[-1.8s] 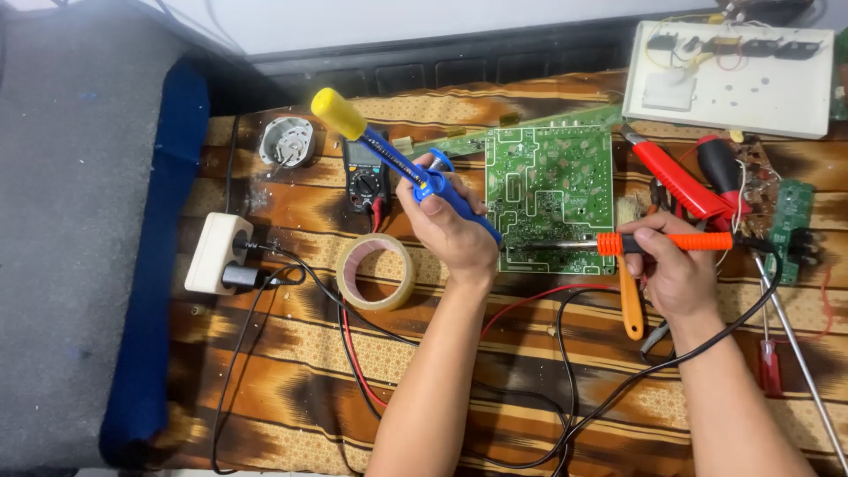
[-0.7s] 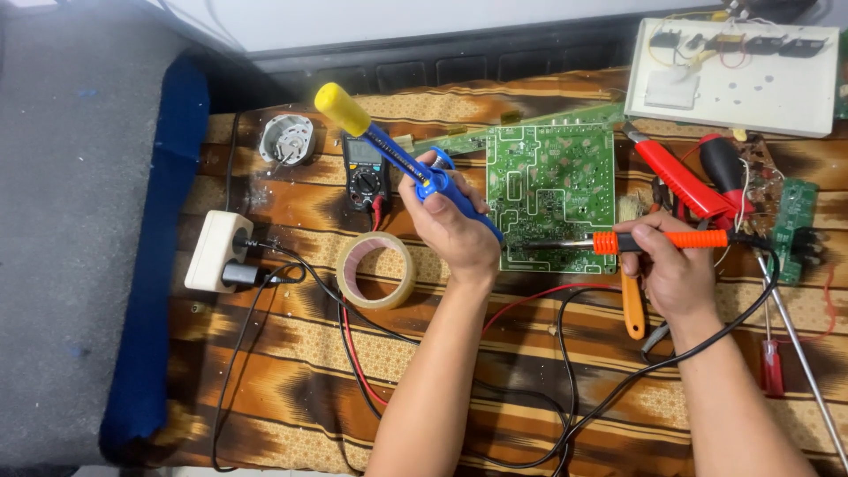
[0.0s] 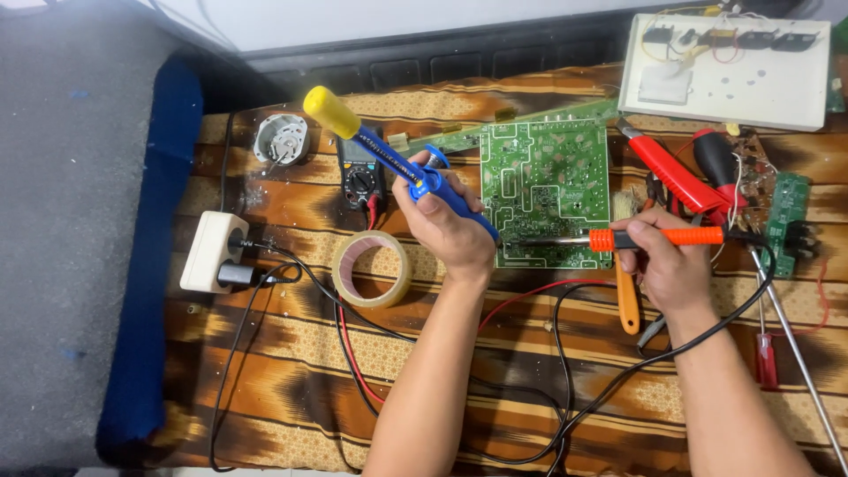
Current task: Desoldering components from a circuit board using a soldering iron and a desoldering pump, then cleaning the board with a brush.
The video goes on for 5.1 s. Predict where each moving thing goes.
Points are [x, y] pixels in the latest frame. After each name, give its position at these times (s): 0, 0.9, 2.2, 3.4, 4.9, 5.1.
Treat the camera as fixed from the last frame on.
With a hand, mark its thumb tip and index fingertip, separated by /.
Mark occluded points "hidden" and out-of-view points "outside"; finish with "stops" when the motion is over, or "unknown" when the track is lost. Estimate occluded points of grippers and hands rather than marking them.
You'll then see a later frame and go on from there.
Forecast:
blue and yellow desoldering pump: [421, 180] [421, 178] [422, 177] [409, 180] [580, 286] [609, 289]
orange soldering iron: [620, 238] [622, 239] [618, 239] [618, 234] [704, 195] [639, 218]
left hand: [421, 203]/[430, 160] [419, 202]/[427, 159] [421, 200]/[431, 157] [396, 206]/[416, 156] [576, 308]/[571, 275] [587, 293]/[588, 272]
right hand: [634, 224]/[615, 232] [635, 224]/[618, 230] [632, 223]/[614, 230] [627, 219]/[610, 226] [754, 198]/[703, 182] [681, 232]/[630, 200]

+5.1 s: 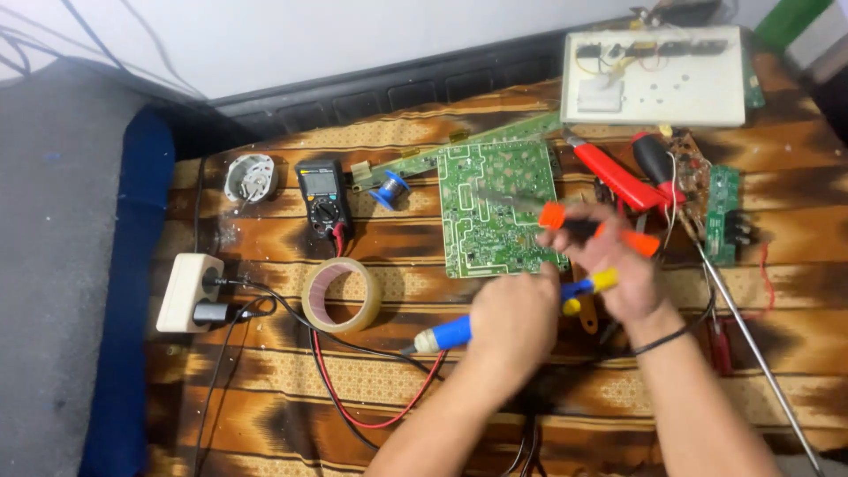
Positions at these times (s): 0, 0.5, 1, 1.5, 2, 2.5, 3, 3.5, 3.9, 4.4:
blue and yellow desoldering pump: [562, 293] [536, 292] [368, 220] [381, 230] [421, 128] [422, 122] [434, 117] [455, 107] [446, 119] [448, 128]
orange soldering iron: [574, 224] [646, 197] [623, 210] [628, 222] [588, 255] [595, 260] [575, 260] stops
left hand: [541, 298]/[542, 278] [568, 332]/[536, 298] [358, 243]/[378, 201] [390, 257]/[382, 208] [435, 139]/[414, 100] [430, 138]/[422, 98] [440, 132]/[439, 96] [473, 123]/[462, 88] [459, 133]/[454, 102] [458, 136]/[459, 116]
right hand: [609, 234]/[566, 207] [697, 198]/[650, 184] [658, 205]/[619, 200] [668, 213]/[626, 214] [574, 247]/[573, 237] [585, 265]/[590, 249] [573, 271]/[580, 244] [579, 270]/[582, 246] stops

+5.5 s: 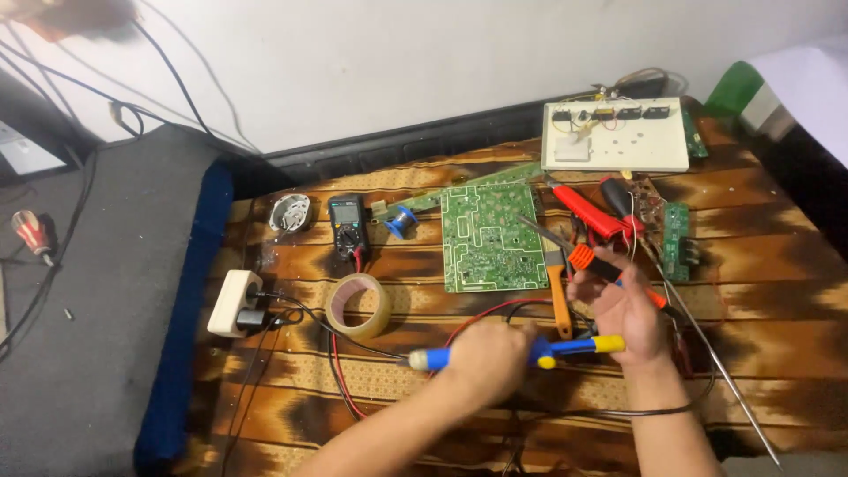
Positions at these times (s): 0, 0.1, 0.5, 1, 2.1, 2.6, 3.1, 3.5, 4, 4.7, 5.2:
blue and yellow desoldering pump: [533, 351] [529, 363] [523, 307] [444, 148] [451, 153] [450, 156] [561, 184] [493, 332] [521, 334] [434, 164] [442, 160]
orange soldering iron: [599, 266] [582, 273] [624, 253] [563, 271] [561, 268] [561, 268] [582, 267] [606, 255] [604, 259] [563, 273] [562, 271]
left hand: [515, 352]/[524, 338] [550, 354]/[551, 346] [539, 337]/[535, 296] [441, 159]/[448, 134] [451, 159]/[456, 142] [450, 156]/[453, 145] [584, 205]/[574, 162] [473, 334]/[489, 317] [546, 335]/[552, 322] [433, 171]/[442, 154] [444, 162]/[451, 150]
right hand: [636, 272]/[599, 249] [615, 280]/[582, 256] [651, 268]/[625, 240] [568, 276]/[557, 257] [564, 275]/[553, 256] [567, 275]/[556, 257] [584, 277]/[577, 258] [632, 266]/[605, 242] [641, 271]/[603, 243] [575, 280]/[566, 259] [573, 280]/[563, 262]

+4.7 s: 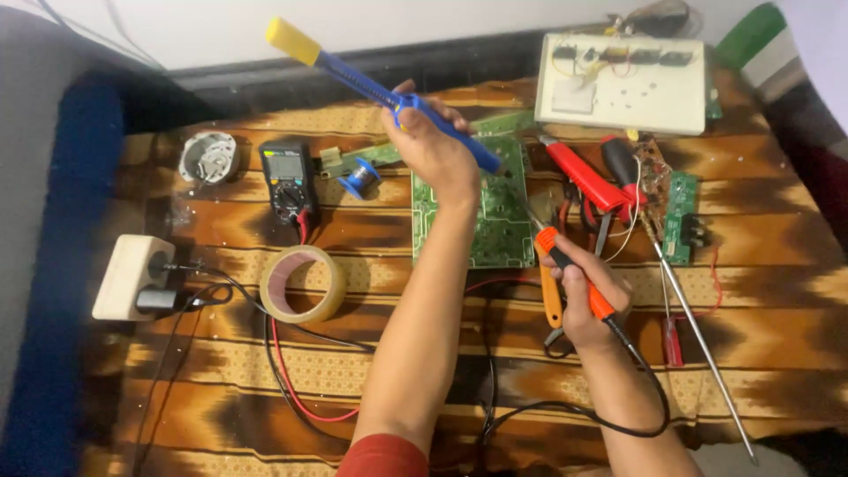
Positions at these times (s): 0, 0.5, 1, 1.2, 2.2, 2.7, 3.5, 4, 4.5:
blue and yellow desoldering pump: [404, 106] [415, 101] [418, 109] [412, 111] [496, 325] [504, 314] [396, 241] stops
orange soldering iron: [559, 257] [557, 255] [557, 254] [557, 253] [590, 251] [632, 233] [603, 240] [602, 245] [613, 251]
blue solder wire spool: [359, 178] [359, 178] [359, 178] [359, 178] [359, 178] [359, 178] [359, 178] [359, 178] [409, 202]
left hand: [403, 117]/[415, 91] [419, 105]/[426, 86] [425, 110]/[432, 101] [415, 107]/[427, 101] [507, 324]/[515, 310] [500, 340]/[506, 296] [402, 246]/[359, 207] [373, 230]/[361, 197] [351, 194]/[330, 168]
right hand: [574, 268]/[563, 240] [571, 267]/[559, 242] [570, 266]/[558, 241] [572, 266]/[560, 241] [637, 261]/[590, 225] [687, 250]/[641, 212] [632, 250]/[602, 222] [632, 251]/[600, 225] [638, 265]/[598, 234]

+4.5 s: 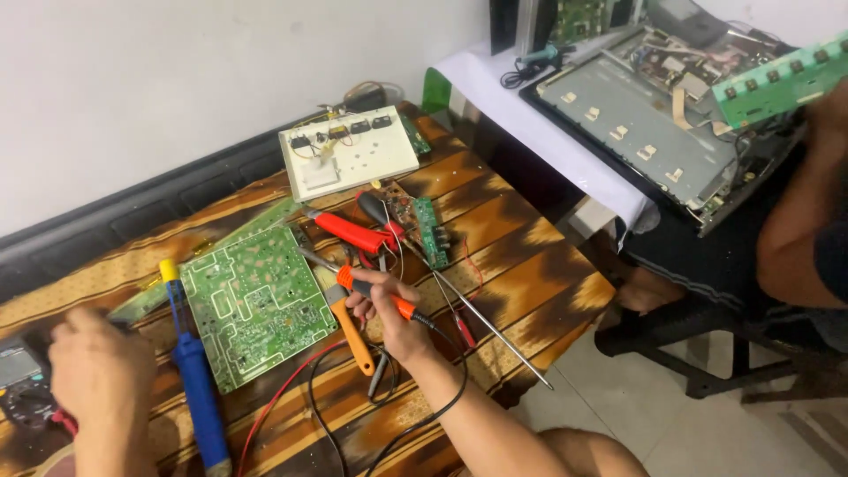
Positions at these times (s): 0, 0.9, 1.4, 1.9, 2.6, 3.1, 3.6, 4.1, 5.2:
blue solder wire spool: [189, 324] [309, 325] [281, 324] [269, 342] [215, 334] [241, 311] [264, 301] [265, 298] [254, 300]
left hand: [125, 342]/[88, 328] [322, 333]/[311, 311] [296, 325]/[269, 323] [301, 332]/[287, 309] [228, 315]/[218, 307] [242, 307]/[234, 300] [265, 308]/[253, 296] stops
right hand: [377, 290]/[351, 277] [345, 300]/[337, 281] [346, 301]/[337, 286] [349, 299]/[338, 282] [356, 300]/[343, 283] [366, 287]/[348, 274] [372, 283]/[355, 269] [366, 284]/[349, 273] [363, 287]/[355, 279]

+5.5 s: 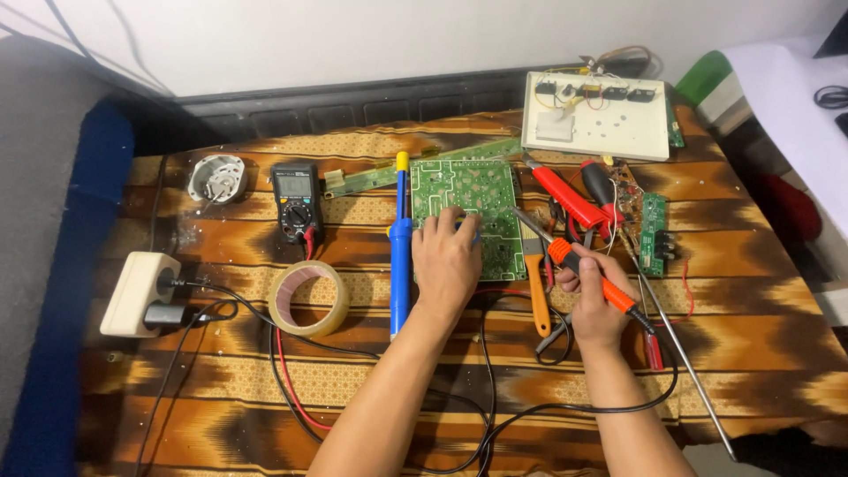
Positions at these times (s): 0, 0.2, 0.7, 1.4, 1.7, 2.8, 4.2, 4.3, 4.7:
orange soldering iron: [574, 262] [574, 262] [574, 263] [574, 264] [574, 264] [496, 253] [514, 160] [547, 172] [590, 205]
blue solder wire spool: [468, 225] [467, 223] [466, 223] [466, 225] [467, 225] [377, 207] [375, 208] [390, 210] [421, 223]
left hand: [475, 229]/[475, 221] [474, 230]/[476, 221] [473, 230]/[474, 221] [475, 230]/[476, 223] [476, 230]/[477, 223] [386, 194]/[383, 190] [383, 198]/[385, 192] [399, 202]/[400, 195] [432, 214]/[429, 206]
right hand: [583, 260]/[572, 248] [583, 261]/[572, 249] [586, 261]/[574, 250] [587, 261]/[574, 250] [586, 262]/[573, 251] [469, 297]/[479, 247] [500, 173]/[501, 152] [557, 175]/[546, 165] [606, 200]/[598, 200]

